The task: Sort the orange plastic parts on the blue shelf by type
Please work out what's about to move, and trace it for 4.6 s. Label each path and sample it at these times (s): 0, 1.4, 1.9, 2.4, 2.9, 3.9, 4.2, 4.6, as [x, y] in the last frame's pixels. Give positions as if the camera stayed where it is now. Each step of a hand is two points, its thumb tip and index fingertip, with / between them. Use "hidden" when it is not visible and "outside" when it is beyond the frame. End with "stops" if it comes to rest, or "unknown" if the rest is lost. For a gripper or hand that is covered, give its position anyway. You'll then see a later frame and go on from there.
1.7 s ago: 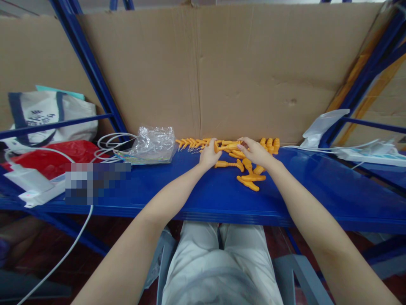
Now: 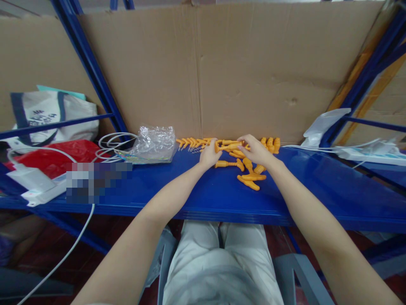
orange corkscrew cap: [235, 147] [238, 146] [239, 145] [239, 145] [238, 149] [277, 154] [279, 152] [279, 151]
left hand: [219, 151]/[218, 140] [221, 152]/[220, 141] [223, 152]/[221, 142] [223, 151]/[220, 142] [221, 152]/[219, 141] [220, 150]/[217, 152] [220, 149]/[217, 152] [220, 147]/[219, 148]
right hand: [238, 146]/[234, 142] [243, 148]/[234, 143] [247, 144]/[238, 142] [245, 144]/[237, 142] [236, 151]/[235, 147] [273, 152]/[275, 154] [276, 153]/[277, 153] [278, 155]/[278, 154]

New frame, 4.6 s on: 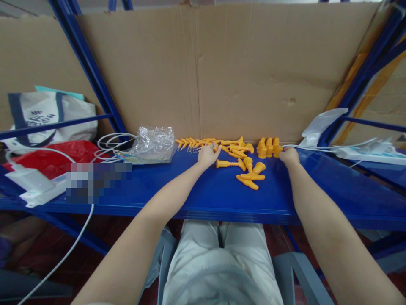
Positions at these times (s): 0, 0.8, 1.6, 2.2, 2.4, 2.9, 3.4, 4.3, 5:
orange T-handle corkscrew: [216, 147] [215, 148] [215, 148] [215, 138] [210, 134] [210, 138] stops
orange T-handle corkscrew: [240, 141] [240, 141] [240, 141] [240, 141] [240, 141] [240, 141] [240, 141] [240, 142] [235, 133]
left hand: [219, 147]/[218, 148] [219, 147]/[218, 145] [220, 147]/[219, 149] [217, 136]/[216, 136] [217, 138]/[213, 134] [217, 146]/[213, 139] [217, 147]/[212, 140] [233, 141]/[236, 138] [237, 140]/[237, 140]
right hand: [276, 155]/[276, 153] [278, 154]/[277, 150] [250, 147]/[246, 144] [240, 158]/[237, 153] [239, 158]/[235, 153] [239, 159]/[235, 153] [239, 159]/[235, 153] [240, 159]/[235, 153] [238, 158]/[231, 154]

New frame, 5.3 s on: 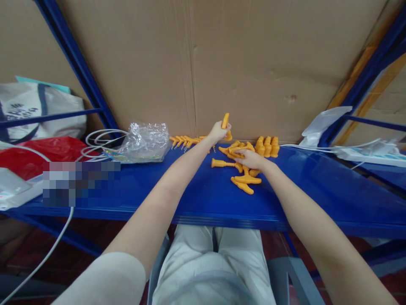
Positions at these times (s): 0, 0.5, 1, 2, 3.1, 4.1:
orange T-handle corkscrew: [225, 122] [218, 134] [211, 136] [210, 143] [208, 142] [206, 141]
orange corkscrew cap: [229, 136] [223, 149] [225, 151] [231, 143] [229, 143] [240, 139]
left hand: [230, 128]/[230, 127] [223, 140]/[223, 139] [224, 138]/[223, 135] [214, 148]/[212, 134] [213, 147]/[210, 135] [209, 146]/[205, 135]
right hand: [234, 158]/[228, 152] [235, 155]/[234, 152] [225, 157]/[219, 148] [229, 146]/[229, 137] [231, 143]/[230, 136] [242, 144]/[244, 138]

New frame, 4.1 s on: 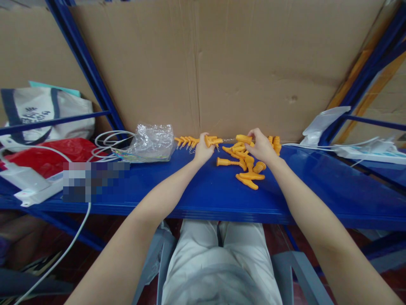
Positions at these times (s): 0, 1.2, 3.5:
orange corkscrew cap: [244, 139] [282, 147] hidden
left hand: [213, 146]/[210, 135] [217, 147]/[214, 137] [215, 134]/[211, 140]
right hand: [246, 144]/[248, 138] [271, 149]/[272, 151] unknown

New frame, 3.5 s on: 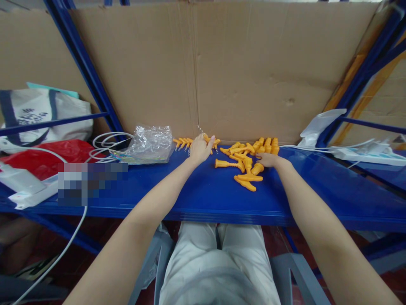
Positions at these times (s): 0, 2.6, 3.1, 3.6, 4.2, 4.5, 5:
orange T-handle corkscrew: [206, 138] [215, 141] [215, 141] [215, 141] hidden hidden hidden
orange T-handle corkscrew: [240, 165] [237, 161] [219, 141] [221, 146] [218, 149] stops
orange corkscrew cap: [221, 164] [225, 160] [224, 159] [232, 151] [238, 148] [236, 149] [235, 149]
left hand: [213, 136]/[209, 141] [224, 161]/[226, 161] [225, 150]/[225, 149] [228, 146]/[226, 146] [217, 153]/[217, 136] [215, 152]/[218, 138] [214, 148]/[218, 131]

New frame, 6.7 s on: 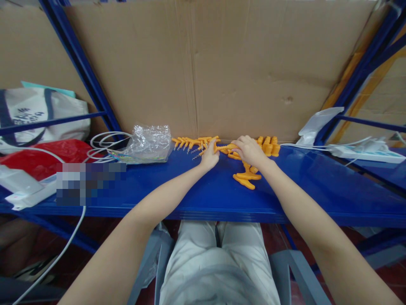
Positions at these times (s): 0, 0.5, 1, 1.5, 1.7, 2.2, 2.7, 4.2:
orange corkscrew cap: [234, 147] [235, 147] [234, 150] [247, 143] [252, 142] [258, 154] [258, 153] hidden
right hand: [232, 148]/[228, 144] [232, 149]/[230, 144] [232, 152]/[228, 148] [244, 145]/[241, 140] [250, 145]/[247, 139] [258, 152]/[254, 146] [259, 152]/[256, 145] [249, 146]/[245, 141]

